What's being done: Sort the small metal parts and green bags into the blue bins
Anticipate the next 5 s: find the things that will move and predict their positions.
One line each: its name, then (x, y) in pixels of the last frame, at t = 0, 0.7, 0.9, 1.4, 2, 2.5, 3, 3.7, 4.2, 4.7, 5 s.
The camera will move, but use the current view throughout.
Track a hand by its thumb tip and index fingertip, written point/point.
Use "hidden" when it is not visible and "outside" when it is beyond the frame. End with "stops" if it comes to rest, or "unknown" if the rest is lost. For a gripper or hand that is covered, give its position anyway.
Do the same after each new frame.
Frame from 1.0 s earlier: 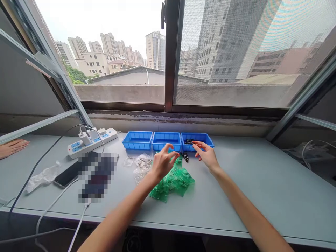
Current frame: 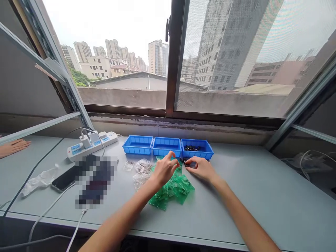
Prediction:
small black metal part: (184, 162) (187, 161) (184, 164) (182, 160) (185, 162) (185, 161) (181, 159) (184, 159) (183, 160) (209, 146) (207, 150)
left hand: (177, 166)/(177, 167) (182, 170)/(180, 171) (184, 169)/(182, 170) (182, 170)/(180, 168) (186, 167)/(180, 166) (184, 162)/(182, 162) (181, 162)/(179, 158) (180, 161)/(181, 157) (180, 163)/(180, 158) (178, 159)/(179, 153) (177, 160)/(178, 156)
right hand: (188, 168)/(185, 166) (190, 166)/(186, 163) (186, 166)/(182, 163) (182, 162)/(181, 162) (185, 162)/(183, 162) (184, 161)/(180, 159) (180, 162)/(180, 160) (182, 162)/(180, 159) (182, 158)/(179, 156) (207, 144)/(204, 145) (206, 146)/(204, 148)

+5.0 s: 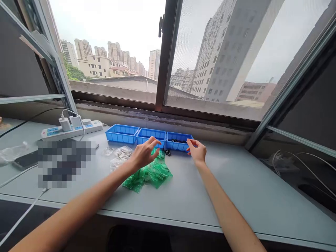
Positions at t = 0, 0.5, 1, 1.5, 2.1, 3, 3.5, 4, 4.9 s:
small black metal part: hidden hidden hidden (167, 153) (165, 151) (166, 146) (165, 145) (166, 146) hidden
left hand: (158, 148)/(160, 145) (154, 147)/(156, 145) (162, 148)/(164, 149) (162, 156)/(163, 157) (163, 153)/(162, 151) (164, 148)/(164, 147) (163, 147)/(165, 146) (165, 148)/(164, 148) (161, 155)/(162, 154)
right hand: (187, 138)/(187, 142) (183, 138)/(184, 141) (180, 137)/(180, 137) (169, 156)/(168, 155) (167, 150)/(166, 151) (167, 145)/(165, 145) (164, 146)/(163, 145) (166, 145)/(164, 146) (174, 145)/(172, 143)

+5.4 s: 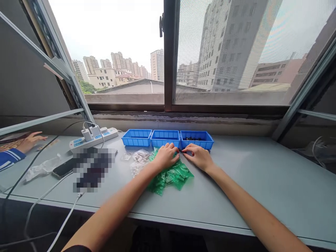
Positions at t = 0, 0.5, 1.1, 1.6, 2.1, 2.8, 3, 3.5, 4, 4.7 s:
small black metal part: (182, 152) (181, 153) (182, 145) (181, 144) (180, 144) (196, 139) (194, 136) hidden hidden hidden
left hand: (178, 155)/(177, 154) (179, 155)/(177, 153) (181, 148)/(181, 147) (180, 147)/(181, 146) (180, 146)/(179, 147) (175, 151)/(174, 153) (175, 153)/(174, 154) (176, 154)/(175, 154) (175, 154)/(175, 154) (176, 152)/(176, 151)
right hand: (184, 154)/(180, 153) (183, 154)/(181, 155) (182, 146)/(180, 145) (181, 147)/(180, 142) (182, 147)/(179, 144) (193, 138)/(194, 140) (193, 136)/(192, 136) (184, 152)/(180, 152) (183, 153)/(182, 155) (180, 147)/(180, 144)

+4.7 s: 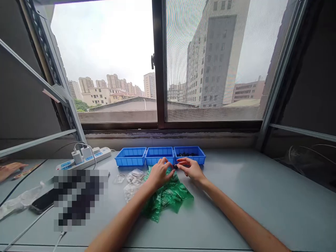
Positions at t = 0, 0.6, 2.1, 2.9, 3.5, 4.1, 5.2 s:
small black metal part: (175, 167) (175, 160) (176, 163) (188, 156) (192, 155) hidden hidden
left hand: (173, 171)/(172, 169) (174, 163)/(174, 162) (175, 167)/(174, 164) (169, 169)/(170, 170) (176, 172)/(171, 174) (174, 167)/(171, 169) (174, 170)/(172, 174)
right hand: (176, 165)/(176, 162) (174, 163)/(175, 160) (178, 163)/(176, 162) (186, 156)/(188, 156) (190, 156)/(192, 155) (181, 173)/(176, 170) (183, 172)/(180, 171)

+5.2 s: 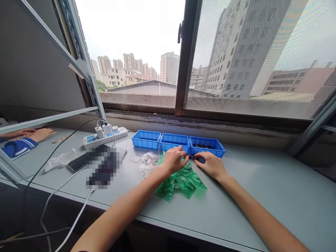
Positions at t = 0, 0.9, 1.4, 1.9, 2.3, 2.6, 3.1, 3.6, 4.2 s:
small black metal part: (193, 158) (192, 159) (192, 159) (193, 155) (194, 153) (193, 152) (192, 150) (192, 151) (212, 143)
left hand: (187, 156)/(184, 160) (184, 156)/(182, 159) (187, 157)/(185, 159) (191, 158)/(192, 155) (194, 156)/(193, 154) (193, 154)/(192, 153) (190, 149)/(193, 149) (191, 151)/(191, 149) (186, 148)/(186, 150)
right hand: (196, 159)/(192, 158) (194, 160)/(191, 159) (196, 163)/(192, 160) (193, 156)/(192, 151) (193, 152)/(192, 149) (192, 151)/(191, 151) (190, 151)/(190, 151) (190, 150)/(190, 152) (211, 142)/(209, 143)

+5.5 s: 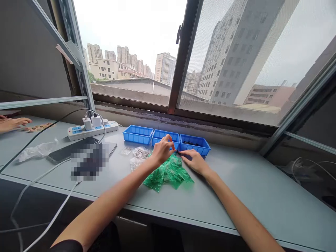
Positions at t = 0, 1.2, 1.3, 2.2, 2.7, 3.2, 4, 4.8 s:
small black metal part: hidden (180, 155) (178, 154) (181, 149) (182, 147) (182, 144) (181, 145) (191, 143)
left hand: (175, 150)/(174, 152) (180, 154)/(178, 155) (178, 152)/(177, 154) (178, 149)/(176, 153) (182, 146)/(182, 150) (183, 144)/(183, 143) (181, 144)/(181, 144) (177, 146)/(175, 147)
right hand: (182, 157)/(177, 154) (180, 157)/(178, 157) (179, 156)/(178, 157) (182, 150)/(181, 147) (182, 147)/(181, 145) (182, 144)/(180, 143) (181, 147)/(178, 146) (189, 143)/(191, 144)

